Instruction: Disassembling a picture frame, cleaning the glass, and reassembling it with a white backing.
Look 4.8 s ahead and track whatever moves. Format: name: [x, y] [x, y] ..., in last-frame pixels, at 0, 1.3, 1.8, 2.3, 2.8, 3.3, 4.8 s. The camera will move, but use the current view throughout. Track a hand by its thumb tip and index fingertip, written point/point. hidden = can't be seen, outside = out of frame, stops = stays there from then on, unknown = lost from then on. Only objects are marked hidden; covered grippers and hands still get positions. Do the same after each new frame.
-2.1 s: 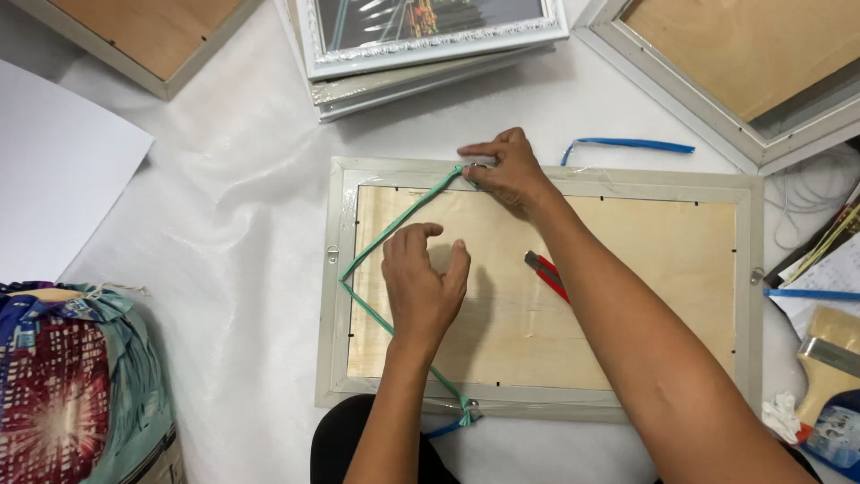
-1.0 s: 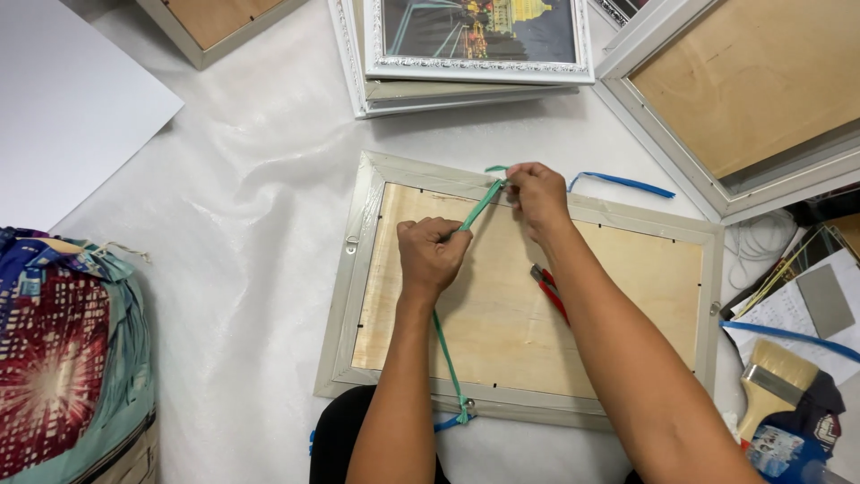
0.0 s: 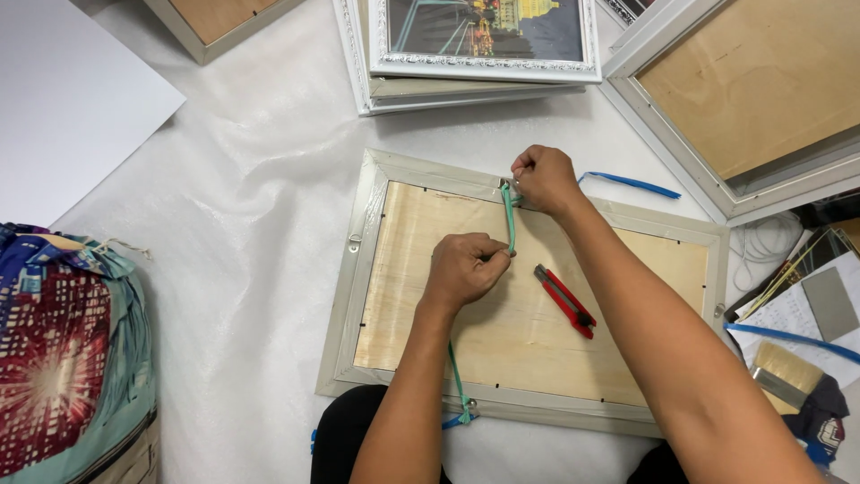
green ribbon: [511, 242] [494, 235] [525, 326] [619, 415] outside outside outside
red utility knife: [566, 300] [566, 300] [566, 300] [566, 300] [566, 300] [538, 297] [358, 340]
left hand: [503, 253]/[512, 253] [492, 249]/[499, 256] [511, 267]/[524, 262] [528, 402]/[520, 363] outside [389, 353]/[355, 314] [350, 347]/[309, 316]
right hand: [518, 176]/[514, 174] [530, 179]/[523, 177] [585, 283]/[571, 266] outside outside [530, 326]/[554, 293] [365, 355]/[362, 328]

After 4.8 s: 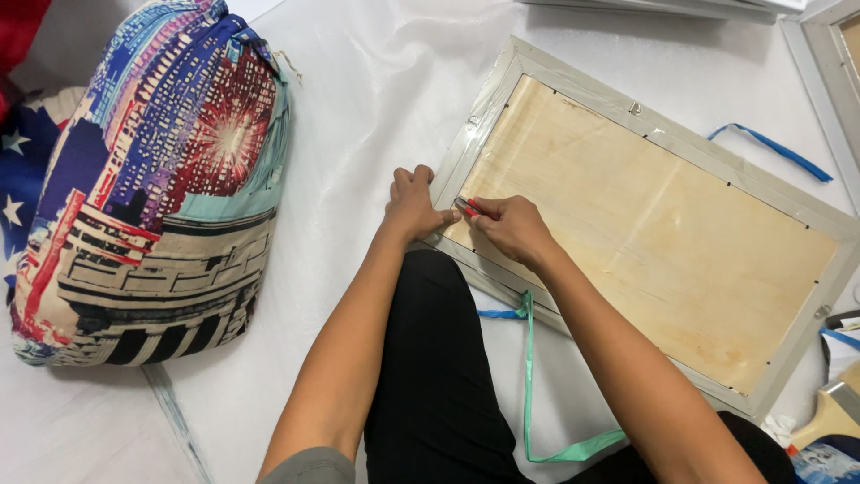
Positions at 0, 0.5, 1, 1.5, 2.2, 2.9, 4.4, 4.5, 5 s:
red utility knife: [470, 208] [532, 148] [521, 124] [513, 113] [497, 231] [481, 249] [580, 302] [582, 307] [654, 328]
left hand: [459, 215]/[430, 180] [455, 206]/[430, 189] [468, 208]/[429, 182] [466, 208]/[429, 183] [467, 211]/[427, 180] [470, 218]/[430, 182] [519, 313]/[551, 265] [517, 312]/[551, 264] [551, 360]/[584, 286]
right hand: [476, 220]/[475, 201] [529, 160]/[534, 135] [524, 135]/[522, 112] [514, 126]/[511, 109] [506, 233]/[504, 227] [491, 247]/[488, 241] [576, 308]/[584, 300] [576, 310]/[587, 305] [647, 335]/[659, 325]

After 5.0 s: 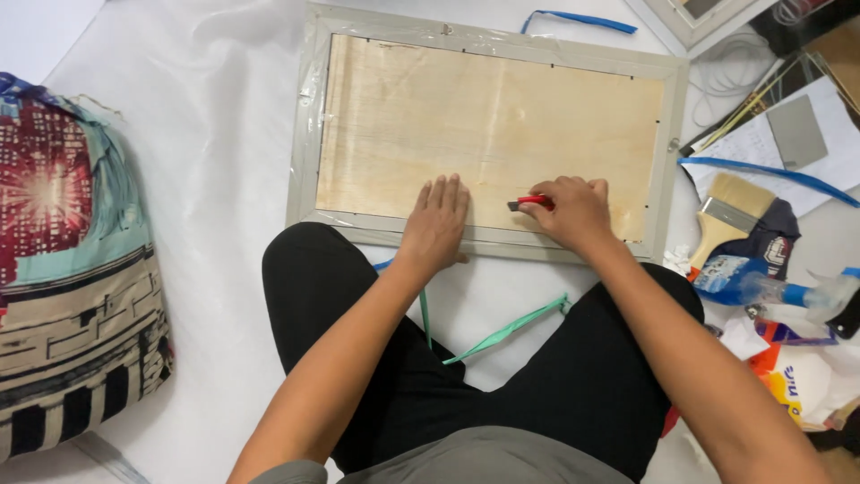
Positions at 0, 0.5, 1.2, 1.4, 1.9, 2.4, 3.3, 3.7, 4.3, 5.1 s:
red utility knife: [536, 202] [577, 218] [587, 229] [591, 229] [654, 230] [642, 234] [710, 191] [604, 206] [623, 206] [625, 128]
left hand: [462, 265]/[462, 189] [507, 242]/[522, 207] [508, 263]/[527, 205] [507, 260]/[523, 207] [532, 262]/[553, 203] [533, 263]/[554, 202] [571, 233]/[560, 162] [558, 220]/[520, 141] stops
right hand: [525, 208]/[535, 196] [571, 223]/[576, 214] [575, 231]/[584, 225] [588, 230]/[585, 227] [651, 234]/[655, 226] [644, 233]/[640, 225] [716, 184]/[715, 179] [634, 199]/[625, 205] [656, 204]/[641, 201] [656, 114]/[640, 122]

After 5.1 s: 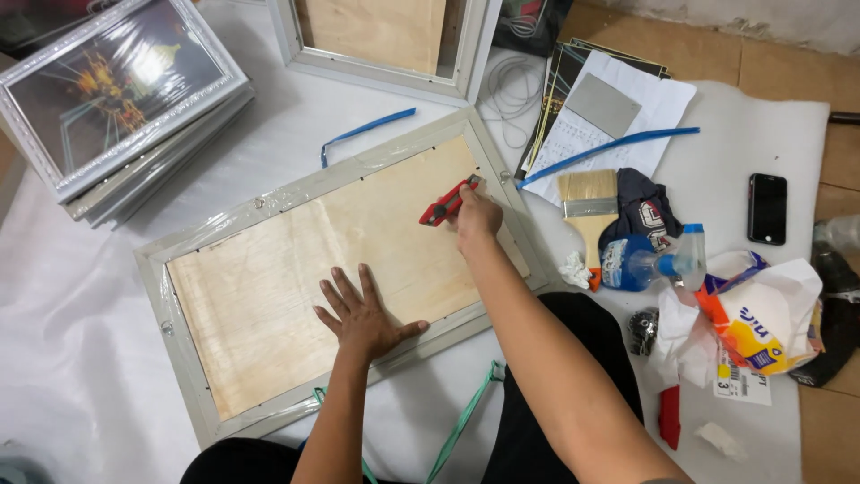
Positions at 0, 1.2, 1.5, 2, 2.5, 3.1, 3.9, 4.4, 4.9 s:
red utility knife: [449, 202] [440, 177] [448, 173] [445, 168] [448, 155] [455, 171] [371, 185] [372, 197] [498, 187]
right hand: [464, 180]/[458, 190] [465, 166]/[459, 174] [475, 167]/[464, 167] [452, 172]/[456, 168] [457, 157]/[458, 159] [451, 149]/[450, 158] [378, 196]/[381, 187] [371, 187]/[374, 185] [497, 192]/[508, 180]

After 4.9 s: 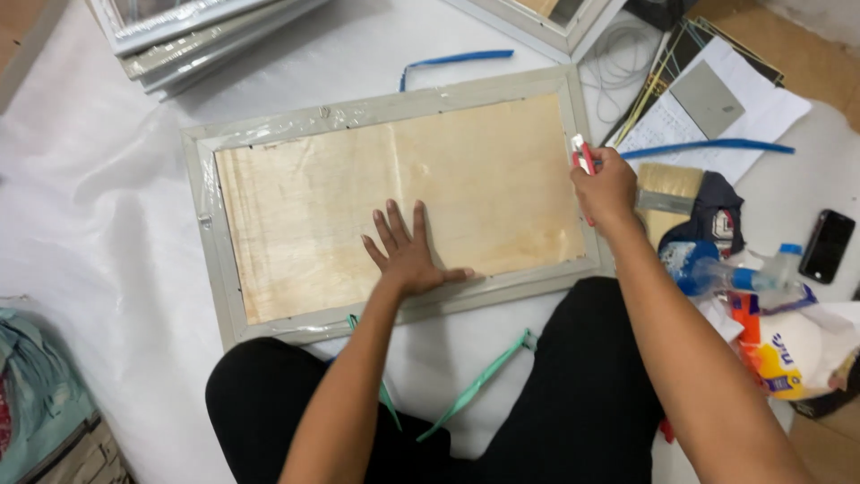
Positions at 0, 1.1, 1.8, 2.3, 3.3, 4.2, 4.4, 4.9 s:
red utility knife: [585, 161] [620, 214] stops
plywood backing board: [400, 207] [404, 220] [406, 217] [413, 218] [406, 215] [385, 195] stops
grey picture frame: [400, 207] [405, 217] [407, 215] [417, 212] [411, 210] [404, 199] stops
left hand: [471, 276]/[418, 202] [227, 299]/[227, 284] [250, 280]/[240, 273] [244, 278]/[232, 274] [233, 247]/[231, 260] [253, 245]/[246, 257] [249, 244]/[244, 257] [255, 251]/[250, 265]
right hand: [577, 167]/[588, 157] [572, 250]/[579, 257] [589, 248]/[591, 240] [595, 251]/[592, 252] [541, 225]/[553, 207] [256, 142]/[262, 130] stops

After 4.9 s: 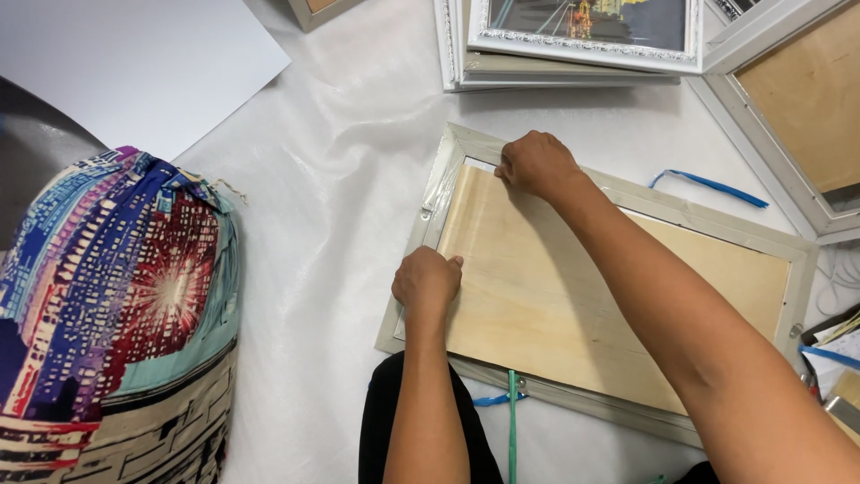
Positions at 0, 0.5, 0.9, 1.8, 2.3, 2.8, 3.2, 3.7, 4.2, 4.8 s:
plywood backing board: [611, 290] [613, 291] [614, 293] [593, 315] [620, 338] [734, 356] [705, 258] [672, 82] [631, 82] [610, 101]
left hand: [458, 264]/[436, 270] [459, 266]/[438, 274] [462, 263]/[439, 273] [482, 258]/[462, 280] [477, 269]/[457, 286] [491, 258]/[469, 297] [446, 261]/[438, 283] [476, 211]/[413, 193] [435, 218]/[397, 198] [422, 221]/[391, 202]
right hand: [507, 172]/[512, 165] [509, 167]/[522, 170] [510, 162]/[517, 171] [720, 420]/[756, 415] [806, 437]/[807, 431] outside outside [803, 75]/[807, 57] [717, 54]/[766, 50] [460, 250]/[469, 209]

